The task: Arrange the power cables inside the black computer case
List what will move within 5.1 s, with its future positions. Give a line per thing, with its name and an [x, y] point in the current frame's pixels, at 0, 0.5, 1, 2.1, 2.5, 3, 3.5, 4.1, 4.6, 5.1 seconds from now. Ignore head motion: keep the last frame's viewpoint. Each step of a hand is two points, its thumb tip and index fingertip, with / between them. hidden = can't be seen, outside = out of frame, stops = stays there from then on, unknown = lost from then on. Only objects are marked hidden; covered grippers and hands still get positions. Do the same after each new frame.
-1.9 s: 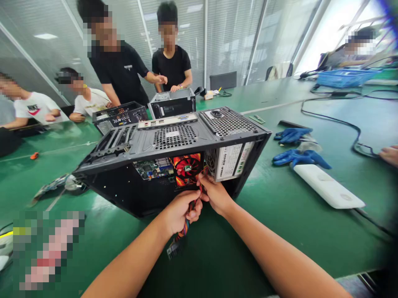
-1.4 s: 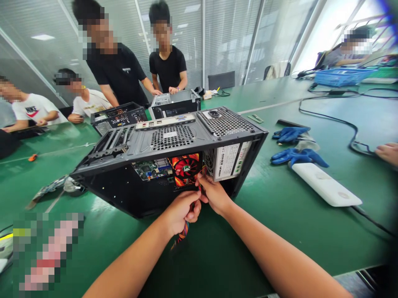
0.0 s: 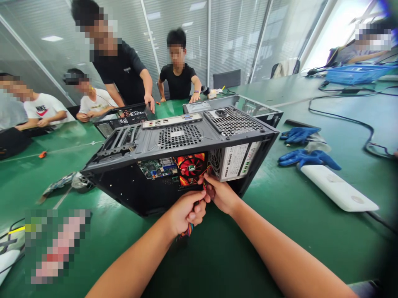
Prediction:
multicolored power cable bundle with black connector: [199, 201] [202, 194] [202, 194] [198, 202] [198, 203] [197, 203] [201, 193] [201, 194] [201, 190] [201, 193]

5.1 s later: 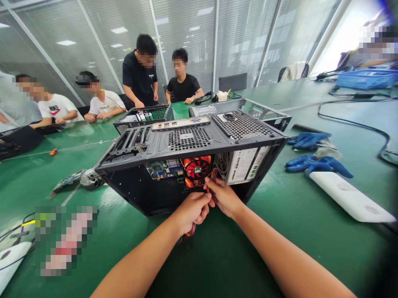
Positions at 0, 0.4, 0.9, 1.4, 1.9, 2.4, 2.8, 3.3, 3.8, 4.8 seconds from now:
multicolored power cable bundle with black connector: [206, 195] [206, 192] [201, 204] [207, 194] [205, 205] [208, 194] [207, 212] [204, 212] [202, 210] [205, 205]
left hand: [212, 193]/[212, 205] [209, 197]/[209, 203] [208, 191]/[214, 204] [211, 196]/[211, 208] [208, 193]/[220, 199] [214, 194]/[215, 203] [216, 197]/[216, 202] [217, 193]/[214, 200] stops

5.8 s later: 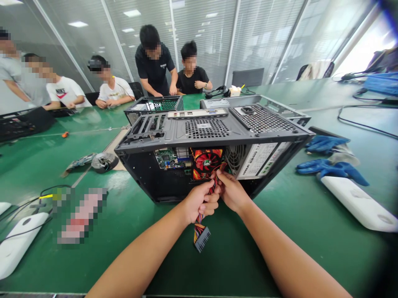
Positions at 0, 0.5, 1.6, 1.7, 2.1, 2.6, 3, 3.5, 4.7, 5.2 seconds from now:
multicolored power cable bundle with black connector: [210, 192] [214, 185] [214, 188] [212, 192] [217, 186] stops
left hand: [217, 182]/[216, 192] [219, 186]/[216, 195] [220, 185]/[217, 195] [219, 185]/[216, 194] [221, 185]/[219, 196] [222, 189]/[218, 195] [220, 185]/[218, 197] [219, 190]/[218, 193] [221, 185]/[219, 197] [221, 187]/[218, 198]

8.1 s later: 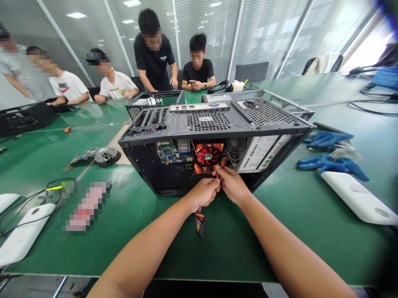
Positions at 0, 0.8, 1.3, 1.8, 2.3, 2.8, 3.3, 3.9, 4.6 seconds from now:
multicolored power cable bundle with black connector: [217, 179] [218, 178] [218, 178] [216, 179] [217, 179] [216, 180] [217, 179] [216, 179] [213, 189]

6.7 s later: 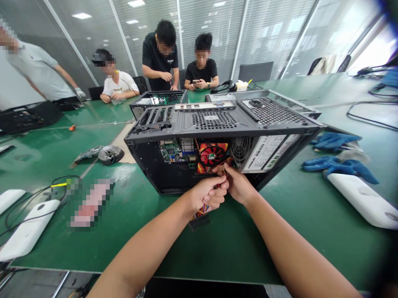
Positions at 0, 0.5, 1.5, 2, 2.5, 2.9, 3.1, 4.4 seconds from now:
multicolored power cable bundle with black connector: [217, 186] [222, 178] [223, 177] [224, 179] [221, 183] [223, 178] stops
left hand: [225, 178]/[222, 187] [225, 181]/[225, 187] [225, 182]/[224, 191] [229, 182]/[226, 193] [228, 180]/[230, 190] [226, 178]/[228, 187] [226, 181]/[225, 188] [227, 176]/[230, 186]

